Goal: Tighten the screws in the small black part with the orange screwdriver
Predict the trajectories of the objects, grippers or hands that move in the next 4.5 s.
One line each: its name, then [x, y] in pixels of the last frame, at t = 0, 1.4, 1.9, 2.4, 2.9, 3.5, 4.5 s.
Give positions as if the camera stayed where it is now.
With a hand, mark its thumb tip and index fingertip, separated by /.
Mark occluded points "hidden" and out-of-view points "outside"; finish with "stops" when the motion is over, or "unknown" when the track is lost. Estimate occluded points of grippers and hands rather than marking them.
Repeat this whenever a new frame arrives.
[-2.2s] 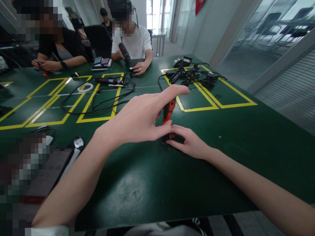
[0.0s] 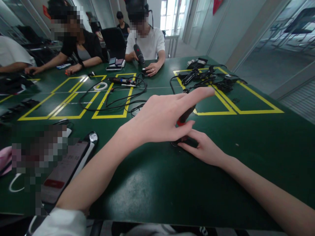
left hand: [186, 119]/[208, 96] [188, 120]/[199, 107] [188, 119]/[198, 104] [191, 118]/[201, 104] [190, 117]/[204, 102] [186, 117]/[212, 93] [186, 117]/[204, 99]

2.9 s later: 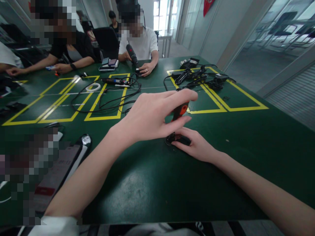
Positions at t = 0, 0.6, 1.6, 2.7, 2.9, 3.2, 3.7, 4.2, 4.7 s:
left hand: [181, 117]/[194, 101] [177, 116]/[200, 93] [178, 117]/[194, 98] [177, 116]/[196, 97] [180, 116]/[194, 97] [177, 116]/[195, 97] [179, 118]/[186, 107] [180, 119]/[189, 105] [178, 118]/[189, 105]

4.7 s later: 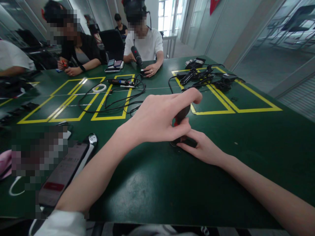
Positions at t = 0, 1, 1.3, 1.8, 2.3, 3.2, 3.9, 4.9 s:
left hand: [184, 119]/[196, 106] [182, 118]/[191, 106] [183, 119]/[192, 105] [180, 120]/[195, 103] [180, 121]/[195, 104] [181, 121]/[197, 104] [184, 120]/[197, 102] [182, 120]/[202, 100]
right hand: [177, 143]/[176, 140] [177, 143]/[175, 140] [178, 143]/[175, 140] [178, 143]/[175, 141] [178, 144]/[174, 140] [182, 145]/[182, 147] [180, 142]/[183, 147] [177, 144]/[175, 140]

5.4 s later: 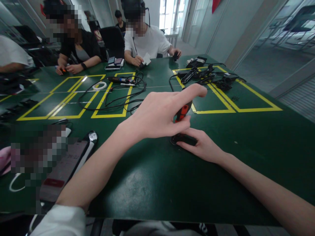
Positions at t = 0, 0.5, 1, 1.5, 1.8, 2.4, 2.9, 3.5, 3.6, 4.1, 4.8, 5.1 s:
orange and black screwdriver: [181, 116] [180, 116] [183, 112] [171, 114] [177, 112] [173, 111] [175, 114] [181, 115] [181, 114] [175, 109] [179, 109] [184, 107]
left hand: [181, 116]/[202, 97] [181, 118]/[203, 96] [181, 118]/[209, 92] [196, 125]/[178, 128] [182, 124]/[181, 123] [188, 121]/[179, 114] [183, 130]/[182, 124] [180, 131]/[185, 127] [181, 131]/[185, 123] [181, 127]/[184, 115] [180, 129]/[180, 119] [181, 129]/[181, 119]

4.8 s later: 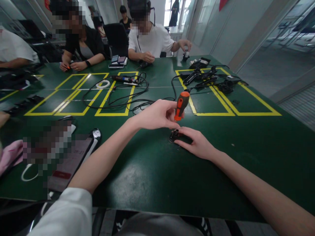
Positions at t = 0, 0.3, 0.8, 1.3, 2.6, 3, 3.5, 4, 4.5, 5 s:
left hand: [180, 130]/[180, 120] [181, 131]/[181, 120] [179, 130]/[179, 122] [176, 129]/[183, 117] [191, 117]/[202, 95] [186, 115]/[202, 96] [184, 116]/[200, 94] stops

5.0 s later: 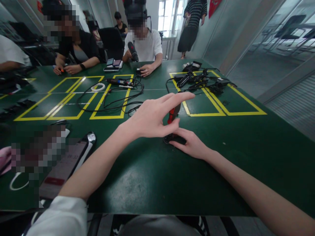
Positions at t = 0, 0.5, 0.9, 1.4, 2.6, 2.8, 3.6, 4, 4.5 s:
left hand: [175, 118]/[191, 98] [175, 118]/[186, 101] [175, 116]/[183, 104] [173, 118]/[183, 104] [172, 119]/[182, 106] [174, 120]/[182, 105] [177, 120]/[185, 102] [177, 121]/[186, 102] [173, 119]/[188, 100]

